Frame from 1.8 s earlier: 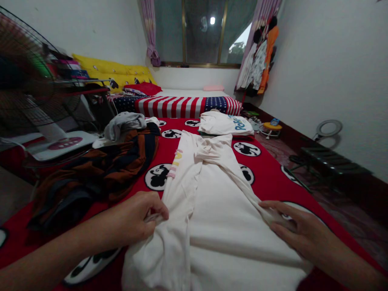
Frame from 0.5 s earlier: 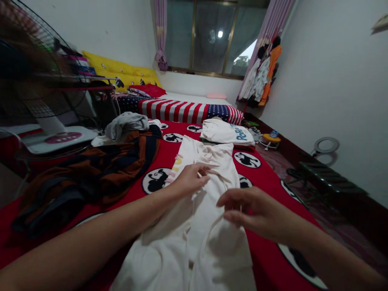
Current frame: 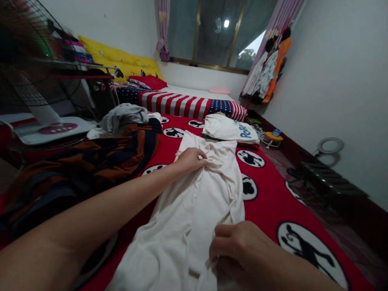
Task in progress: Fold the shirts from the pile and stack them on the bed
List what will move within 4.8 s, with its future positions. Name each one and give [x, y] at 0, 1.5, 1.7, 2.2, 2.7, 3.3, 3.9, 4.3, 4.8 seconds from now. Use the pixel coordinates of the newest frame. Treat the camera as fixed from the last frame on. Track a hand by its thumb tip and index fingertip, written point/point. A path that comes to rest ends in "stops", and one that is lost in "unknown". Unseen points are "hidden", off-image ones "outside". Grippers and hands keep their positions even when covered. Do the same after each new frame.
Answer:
white shirt with yellow and pink lettering: [197, 209] [202, 189] [201, 188] [203, 189] [204, 191] [204, 192] [203, 194] [204, 197] [204, 204]
left hand: [208, 161]/[207, 159] [196, 154]/[202, 153] [191, 150]/[196, 147] [210, 160]/[214, 153] [207, 158]/[198, 148] [202, 152]/[196, 152] [202, 155]/[199, 152] [221, 169]/[222, 163] [225, 196]/[230, 181]
right hand: [227, 261]/[216, 270] [207, 137]/[207, 139] [204, 131]/[206, 125] [200, 134]/[198, 127] [211, 141]/[211, 140] [210, 136]/[210, 134] [197, 139]/[195, 136] [232, 139]/[236, 146] [231, 144]/[234, 148]

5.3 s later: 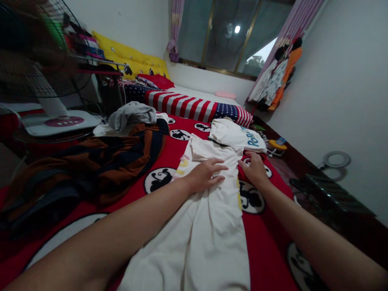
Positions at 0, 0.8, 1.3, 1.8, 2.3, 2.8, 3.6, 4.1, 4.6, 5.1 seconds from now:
white shirt with yellow and pink lettering: [203, 210] [201, 222] [207, 203] [211, 188] [213, 205] [211, 209] [206, 209] [210, 211] [206, 203] [207, 205]
left hand: [224, 180]/[230, 172] [146, 248]/[173, 239] unknown
right hand: [239, 161]/[244, 154] [239, 274]/[217, 259] unknown

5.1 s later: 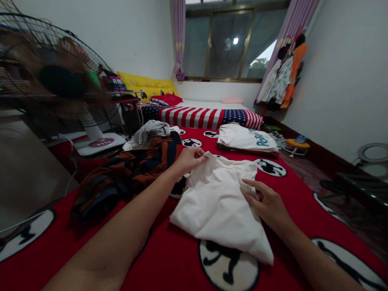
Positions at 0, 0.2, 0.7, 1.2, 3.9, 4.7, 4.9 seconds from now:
white shirt with yellow and pink lettering: [219, 202] [220, 202] [220, 193] [218, 189] hidden [240, 172] [240, 172]
left hand: [206, 159]/[204, 160] [208, 172]/[208, 169] [208, 153]/[207, 148] [200, 158]/[205, 156] [185, 149]/[188, 149] [214, 176]/[213, 164] [212, 177]/[211, 165]
right hand: [246, 193]/[242, 180] [246, 194]/[241, 178] [245, 177]/[247, 166] [248, 176]/[245, 168] unknown

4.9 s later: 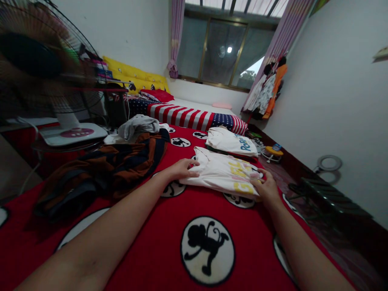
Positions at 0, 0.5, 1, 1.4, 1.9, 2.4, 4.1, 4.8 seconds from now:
white shirt with yellow and pink lettering: [224, 173] [223, 173] [209, 148] [219, 107] [233, 141] stops
light gray shirt: [138, 126] [138, 126] [138, 126] [138, 126] [138, 126] [138, 126] [218, 183] [206, 176]
left hand: [198, 177]/[198, 165] [183, 167]/[189, 162] [181, 163]/[187, 162] [181, 163]/[186, 163] [181, 162]/[186, 162] [181, 164]/[186, 163] [204, 172]/[206, 162] [195, 154]/[194, 155]
right hand: [250, 180]/[256, 170] [247, 178]/[251, 166] [220, 119]/[222, 107] [237, 91]/[239, 80] [255, 152]/[258, 148] [205, 178]/[206, 170] [228, 169]/[225, 165] [228, 172]/[227, 166]

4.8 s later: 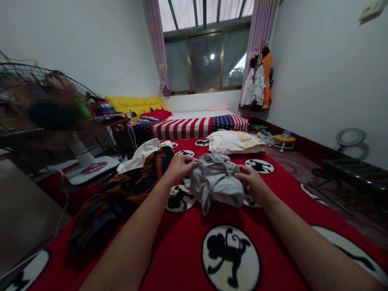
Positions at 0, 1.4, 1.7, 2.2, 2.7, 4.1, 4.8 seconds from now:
light gray shirt: [215, 182] [210, 174] [204, 173] [210, 179] [208, 200] [219, 238] [219, 181]
left hand: [198, 164]/[198, 164] [187, 152]/[180, 139] [184, 161]/[183, 158] [192, 160]/[191, 161] [199, 172]/[198, 160] [270, 277]/[294, 253] [215, 209]/[216, 190]
right hand: [233, 174]/[232, 168] [249, 159]/[254, 152] [226, 181]/[224, 175] [212, 206]/[202, 207] [220, 182]/[219, 177] unknown

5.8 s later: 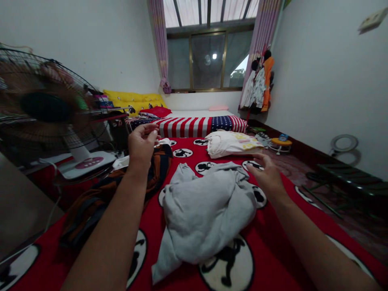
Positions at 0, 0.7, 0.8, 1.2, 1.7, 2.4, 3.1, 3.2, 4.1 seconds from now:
light gray shirt: [206, 212] [206, 213] [209, 215] [207, 211] [209, 198] [210, 199] [215, 216] [215, 216] [198, 204]
left hand: [157, 131]/[157, 126] [189, 178]/[199, 170] [192, 186]/[202, 174] [189, 167]/[187, 169] [156, 141]/[156, 141] [175, 148]/[177, 147] [214, 202]/[203, 201] [215, 203]/[207, 200] unknown
right hand: [245, 163]/[251, 155] [240, 200]/[237, 202] [233, 181]/[230, 177] [239, 172]/[239, 169] unknown

